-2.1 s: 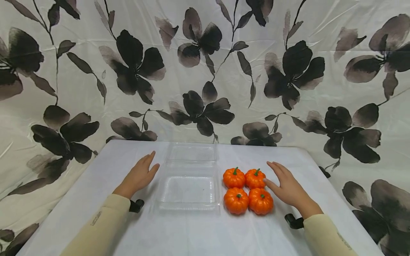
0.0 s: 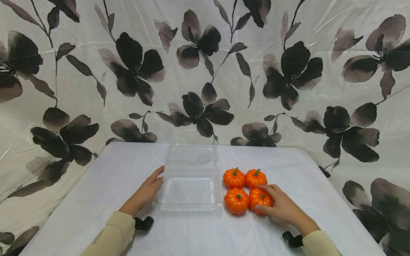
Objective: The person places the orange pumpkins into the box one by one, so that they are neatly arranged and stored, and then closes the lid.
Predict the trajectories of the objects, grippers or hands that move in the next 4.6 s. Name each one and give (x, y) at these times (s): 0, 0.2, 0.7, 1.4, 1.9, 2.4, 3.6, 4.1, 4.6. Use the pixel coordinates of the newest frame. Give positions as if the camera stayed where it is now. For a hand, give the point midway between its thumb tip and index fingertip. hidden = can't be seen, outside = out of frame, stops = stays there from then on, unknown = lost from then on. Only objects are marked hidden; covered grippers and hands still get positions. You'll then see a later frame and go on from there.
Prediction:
small orange pumpkin: (261, 201) (261, 201) (262, 200) (261, 191) (254, 186) (243, 184) (221, 180) (213, 180) (203, 182)
right hand: (249, 194) (249, 195) (250, 194) (250, 186) (243, 181) (232, 179) (210, 174) (202, 174) (193, 178)

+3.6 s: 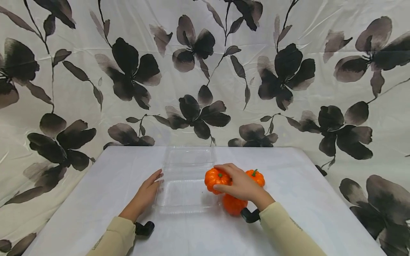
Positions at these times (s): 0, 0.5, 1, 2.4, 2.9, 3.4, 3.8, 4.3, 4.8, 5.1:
small orange pumpkin: (218, 181) (210, 181) (200, 184) (179, 192) (174, 194) stops
right hand: (207, 175) (200, 175) (190, 180) (169, 187) (165, 191) (163, 193) (163, 193) (167, 189) (175, 184) (181, 183)

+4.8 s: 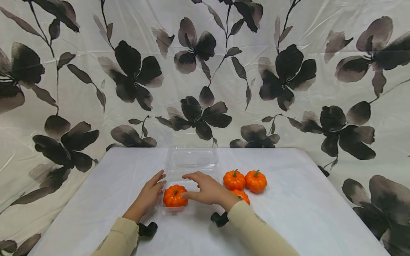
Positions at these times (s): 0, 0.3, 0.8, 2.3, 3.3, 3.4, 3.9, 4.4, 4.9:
right hand: (177, 184) (183, 183) (196, 183) (227, 192) (230, 197) stops

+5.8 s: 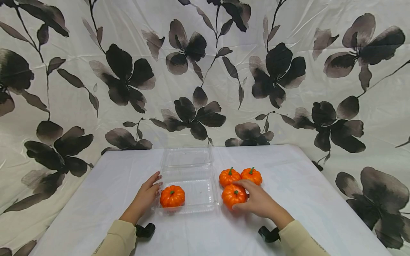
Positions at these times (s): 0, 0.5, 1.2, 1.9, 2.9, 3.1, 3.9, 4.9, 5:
small orange pumpkin: (234, 196) (232, 191) (227, 185) (219, 184) (208, 185) (206, 187) (200, 190) (198, 194) (199, 194)
right hand: (226, 193) (225, 188) (219, 182) (211, 180) (199, 183) (197, 184) (191, 187) (189, 191) (189, 191)

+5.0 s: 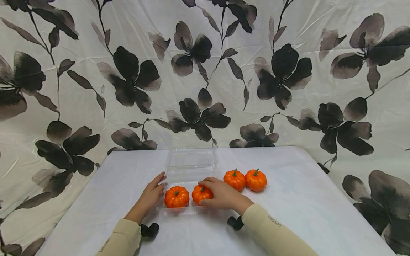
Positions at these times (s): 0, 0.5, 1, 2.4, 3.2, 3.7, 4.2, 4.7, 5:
right hand: (194, 192) (193, 193) (193, 193) (198, 190) (209, 186) (218, 182) (227, 180) (235, 177) (239, 176)

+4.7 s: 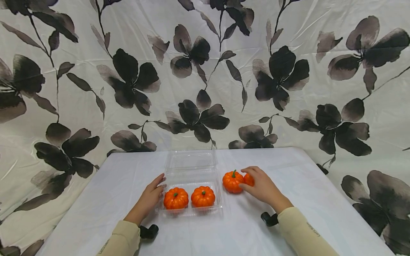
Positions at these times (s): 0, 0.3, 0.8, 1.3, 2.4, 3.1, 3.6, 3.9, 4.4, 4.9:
small orange pumpkin: (250, 179) (250, 179) (250, 179) (250, 179) (255, 181) (256, 180) (258, 178) (258, 176) (255, 173) (250, 171)
right hand: (234, 178) (238, 177) (243, 175) (247, 174) (248, 175) (249, 175) (251, 172) (251, 169) (247, 168) (246, 162)

